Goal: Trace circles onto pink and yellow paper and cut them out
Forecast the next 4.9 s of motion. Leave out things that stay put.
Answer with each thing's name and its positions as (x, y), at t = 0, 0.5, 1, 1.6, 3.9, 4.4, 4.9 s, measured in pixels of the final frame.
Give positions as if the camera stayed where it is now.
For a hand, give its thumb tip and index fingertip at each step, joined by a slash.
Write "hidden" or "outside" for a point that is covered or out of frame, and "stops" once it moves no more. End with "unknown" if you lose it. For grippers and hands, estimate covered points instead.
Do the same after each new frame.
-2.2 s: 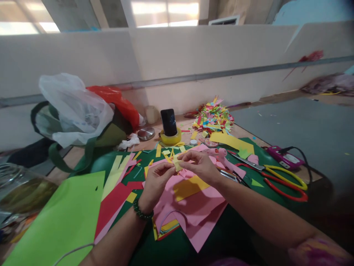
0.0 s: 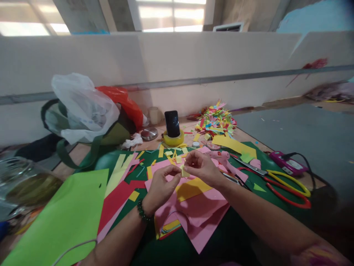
small pale yellow paper piece: (183, 171) (183, 171) (200, 141) hidden hidden hidden hidden
left hand: (182, 174)/(184, 175) (182, 173)/(181, 179) (165, 159)/(161, 152) (163, 160)/(162, 157) outside (219, 235)/(211, 211) (181, 229)/(190, 218)
right hand: (183, 168)/(188, 162) (182, 172)/(182, 165) (205, 153)/(199, 142) (247, 164)/(239, 160) unknown

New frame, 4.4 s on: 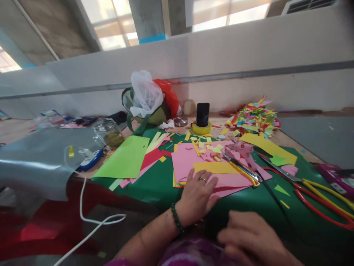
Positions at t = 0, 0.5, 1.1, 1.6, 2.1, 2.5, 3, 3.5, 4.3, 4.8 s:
left hand: (218, 198)/(217, 181) (189, 184)/(199, 182) (194, 184)/(197, 184) (197, 188)/(201, 188) (203, 193)/(202, 192) (209, 199)/(211, 190) (205, 197)/(212, 191) (203, 190)/(203, 190) (205, 189)/(208, 191) (202, 187)/(204, 183)
right hand: (223, 248)/(210, 242) (221, 192)/(219, 185) (223, 193)/(221, 184) (219, 191)/(218, 184) (228, 180)/(228, 183) (215, 185)/(215, 173) (212, 184)/(211, 172) (222, 189)/(220, 190) (234, 182)/(234, 177) (238, 186)/(232, 185)

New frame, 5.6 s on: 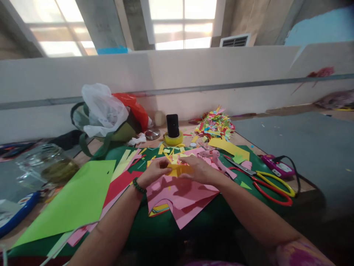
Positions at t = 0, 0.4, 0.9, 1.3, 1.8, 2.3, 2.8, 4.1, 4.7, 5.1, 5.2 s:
long yellow paper strip: (180, 170) (171, 163) (159, 156) (162, 162) (165, 164) (169, 166) (149, 150) (170, 161) (164, 157) (161, 159) (162, 162)
yellow and silver utility knife: (200, 174) (194, 176) (192, 160) (195, 163) (199, 166) stops
left hand: (174, 169)/(170, 168) (162, 156)/(158, 154) (146, 149)/(144, 147) (156, 159)/(153, 156) (146, 150)/(139, 151) (161, 154)/(159, 157) (147, 146)/(145, 149) (166, 156)/(168, 169) (162, 153)/(171, 163) (162, 154)/(171, 160) (164, 156)/(172, 163)
right hand: (181, 176)/(178, 160) (183, 167)/(180, 155) (201, 165)/(193, 160) (177, 178)/(175, 153) (180, 172)/(185, 178) (179, 170)/(192, 176) (195, 152)/(196, 138) (183, 149)/(183, 157) (164, 183)/(172, 185) (169, 171)/(169, 157) (175, 165)/(173, 150)

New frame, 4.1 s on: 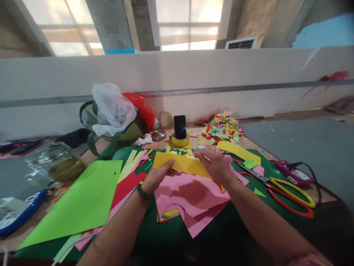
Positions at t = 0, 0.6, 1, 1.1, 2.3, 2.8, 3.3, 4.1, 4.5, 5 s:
long yellow paper strip: (181, 164) (175, 159) (173, 161) (175, 164) (197, 183) stops
white bottle cap: (201, 147) (201, 147) (201, 147) (201, 147) (201, 147) hidden hidden (184, 194) (184, 196) (185, 198)
left hand: (176, 158)/(178, 172) (172, 155)/(181, 166) (173, 156)/(181, 162) (176, 158)/(182, 165) (180, 204)/(182, 194) (182, 209)/(182, 197) (185, 213)/(180, 199) (182, 210)/(176, 196) stops
right hand: (196, 152)/(195, 160) (178, 187)/(184, 189) (182, 175)/(182, 160) (189, 168)/(187, 152) (223, 168)/(219, 171) unknown

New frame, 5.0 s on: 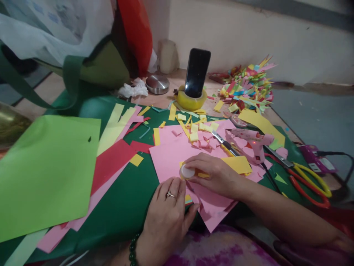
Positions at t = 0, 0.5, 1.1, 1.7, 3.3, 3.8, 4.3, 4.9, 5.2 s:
white bottle cap: (188, 171) (189, 170) (188, 170) (190, 169) hidden (189, 166) (198, 170) (195, 169) (191, 171)
left hand: (196, 200)/(185, 180) (196, 199)/(187, 180) (196, 199)/(186, 181) (213, 213)/(192, 174) unknown
right hand: (186, 177)/(182, 171) (189, 173)/(183, 171) (189, 174)/(183, 174) (193, 174)/(187, 171) outside/(331, 171) outside/(341, 179) (296, 183)/(274, 177) (284, 188)/(264, 183) (230, 184)/(221, 185)

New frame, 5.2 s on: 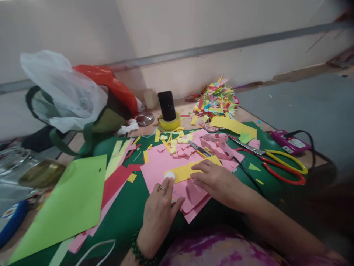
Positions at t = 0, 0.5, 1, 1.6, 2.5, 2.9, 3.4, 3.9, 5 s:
long yellow paper strip: (191, 169) (191, 169) (191, 169) (191, 169) (191, 169) (191, 169) (191, 169) (191, 169) (182, 178)
white bottle cap: (170, 177) (169, 176) (170, 177) (171, 178) (170, 177) (170, 178) (170, 177) (145, 176) (141, 178)
left hand: (180, 193)/(175, 177) (177, 192)/(174, 176) (172, 189)/(172, 180) (157, 192)/(170, 180) (161, 192)/(173, 178) (163, 194)/(173, 178) (174, 188)/(171, 173) (148, 179)/(144, 170) (165, 188)/(167, 190)
right hand: (194, 179)/(191, 182) (188, 178)/(187, 183) (191, 182)/(188, 185) (194, 180)/(189, 184) (192, 179)/(189, 184) (192, 178)/(189, 184) (190, 178)/(188, 183) (186, 181)/(186, 178) (199, 179)/(196, 178)

